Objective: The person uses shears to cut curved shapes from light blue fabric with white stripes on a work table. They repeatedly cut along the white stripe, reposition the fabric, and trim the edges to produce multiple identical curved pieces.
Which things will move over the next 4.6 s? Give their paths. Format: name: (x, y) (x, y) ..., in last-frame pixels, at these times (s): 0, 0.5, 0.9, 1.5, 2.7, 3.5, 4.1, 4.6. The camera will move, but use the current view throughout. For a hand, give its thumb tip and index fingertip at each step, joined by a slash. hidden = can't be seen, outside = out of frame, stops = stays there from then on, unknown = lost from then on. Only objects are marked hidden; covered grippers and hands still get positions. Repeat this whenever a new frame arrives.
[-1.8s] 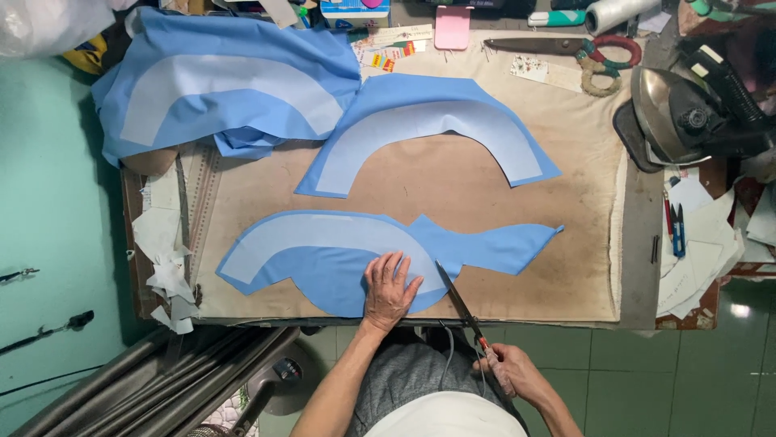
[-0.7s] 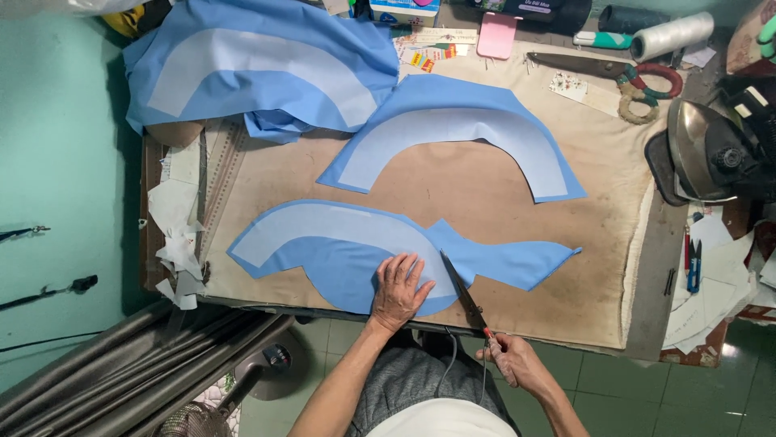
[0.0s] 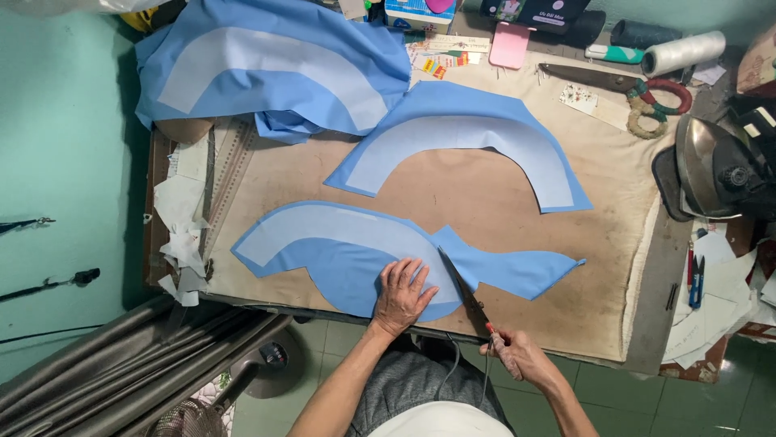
large shears with red wrapped handles: (485, 320) (487, 312) (490, 310) (487, 301) (485, 281) (474, 263) (471, 256) (477, 254)
right hand: (497, 325)/(493, 331) (499, 324)/(493, 328) (502, 317)/(494, 319) (499, 312)/(493, 320) (488, 293)/(492, 310) (479, 282)/(493, 294) (481, 279)/(495, 285) (490, 268)/(494, 291)

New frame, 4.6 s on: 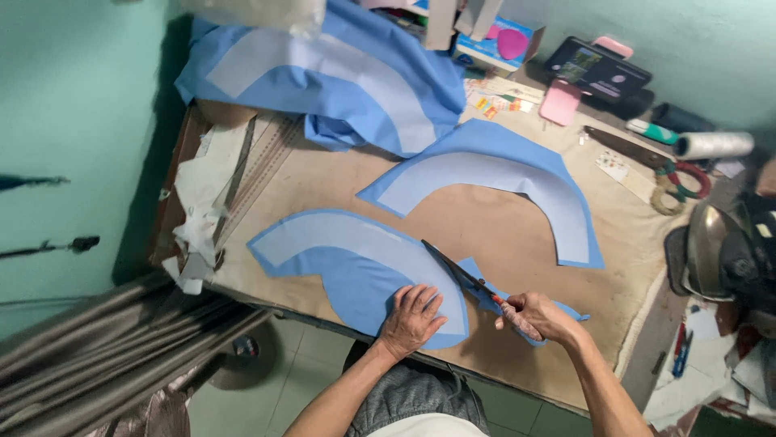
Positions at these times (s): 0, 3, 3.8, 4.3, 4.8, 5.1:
large shears with red wrapped handles: (490, 293) (591, 338) (612, 336) stops
blue fabric piece with curved white stripe: (363, 269) (386, 283) (384, 289) (373, 284) (450, 296) (464, 305)
left hand: (446, 316)/(441, 297) (524, 189)/(522, 190) (373, 244)/(375, 234) (339, 234)/(334, 224) (422, 251)/(425, 237) (480, 338)/(474, 317)
right hand: (501, 309)/(500, 332) (567, 354)/(580, 353) (576, 345)/(588, 349) (439, 304)/(450, 296) (526, 333)/(531, 337) (584, 361)/(596, 361)

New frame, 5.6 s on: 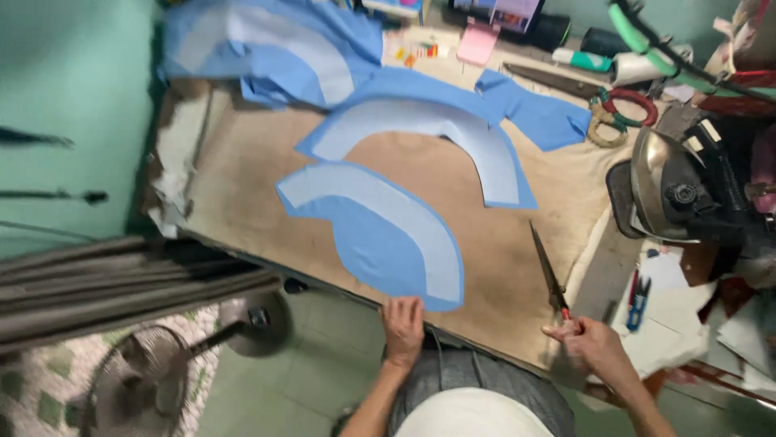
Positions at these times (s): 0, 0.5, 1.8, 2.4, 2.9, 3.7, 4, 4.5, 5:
large shears with red wrapped handles: (563, 307) (545, 347) (528, 333) (527, 329) (514, 328) (504, 325) stops
blue fabric piece with curved white stripe: (382, 233) (374, 230) (368, 229) stops
right hand: (563, 322)/(562, 327) (569, 349)/(577, 360) (545, 336)/(552, 350) (548, 328)/(551, 349) (533, 326)/(543, 338) (520, 321)/(521, 354) (523, 332)/(532, 344) (523, 324)/(525, 336) (520, 336)/(528, 346)

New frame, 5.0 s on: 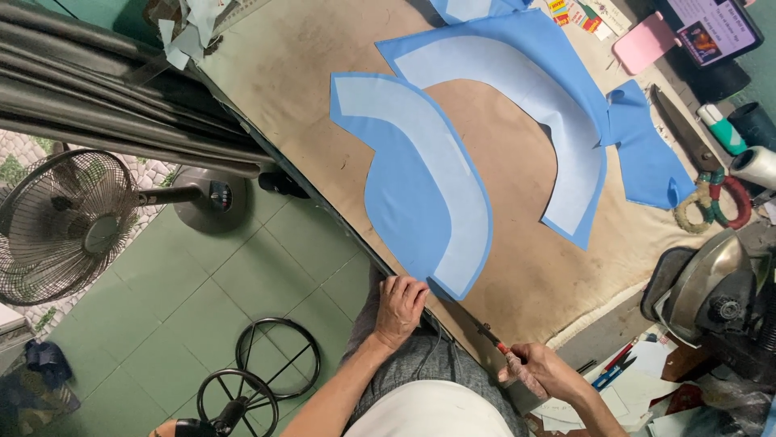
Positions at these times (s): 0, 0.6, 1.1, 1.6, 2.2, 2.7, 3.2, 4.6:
large shears with red wrapped handles: (495, 340) (516, 368) (455, 377) (392, 355) (386, 349) (388, 344) (389, 346) (396, 339)
left hand: (425, 290)/(424, 288) (440, 299)/(430, 300) (424, 276)/(423, 276) (420, 269)/(414, 265) stops
right hand: (506, 358)/(510, 371) (534, 375)/(535, 396) (460, 397)/(444, 403) (379, 370)/(372, 375) (371, 360)/(370, 357) (372, 357)/(369, 359) (370, 358)/(363, 366) (381, 353)/(375, 353)

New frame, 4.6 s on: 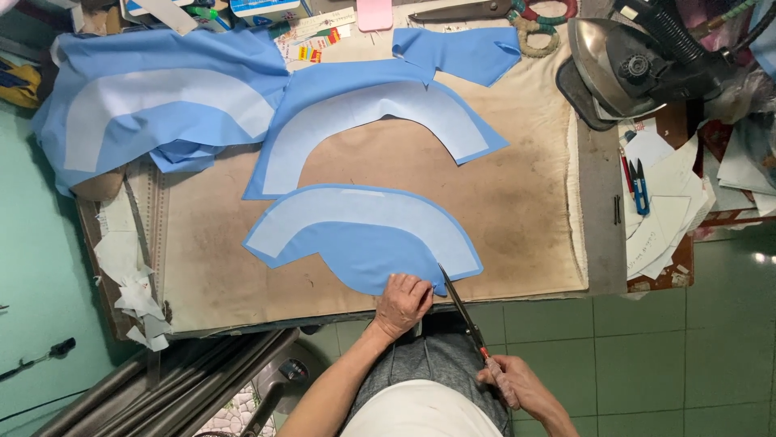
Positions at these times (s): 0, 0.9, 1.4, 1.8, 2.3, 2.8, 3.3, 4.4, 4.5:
large shears with red wrapped handles: (480, 344) (480, 333) (479, 327) (482, 320) (482, 313) (486, 305) (493, 293) (488, 266) (485, 263)
blue fabric piece with curved white stripe: (367, 235) (366, 233) (364, 233) (361, 231) (357, 230) stops
left hand: (430, 287)/(426, 286) (427, 276)/(423, 264) (418, 249)/(417, 236) (418, 249)/(412, 233) (417, 248)/(410, 231) (416, 248)/(409, 230) (416, 248)/(403, 228) (412, 245)/(387, 223) (405, 243)/(387, 228)
right hand: (480, 366)/(479, 369) (478, 356)/(479, 361) (480, 350)/(481, 352) (487, 339)/(484, 350) (484, 335)/(486, 343) (495, 320)/(493, 336) (511, 294)/(498, 314) (498, 277)/(515, 301) (492, 274)/(511, 295)

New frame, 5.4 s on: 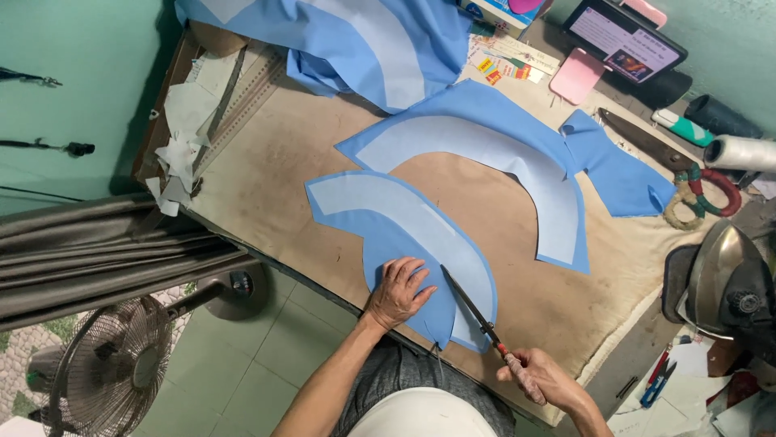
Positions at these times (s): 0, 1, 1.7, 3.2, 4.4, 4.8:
large shears with red wrapped handles: (495, 339) (499, 328) (494, 318) (488, 305) (475, 293) (476, 290)
left hand: (435, 285)/(427, 272) (424, 261)/(414, 236) (424, 259)/(412, 233) (406, 242)/(394, 217) (406, 243)/(389, 215) (404, 242)/(388, 214)
right hand: (514, 355)/(497, 371) (515, 342)/(501, 360) (511, 329)/(498, 348) (507, 323)/(495, 331) (483, 316)/(486, 323) (496, 298)/(482, 317)

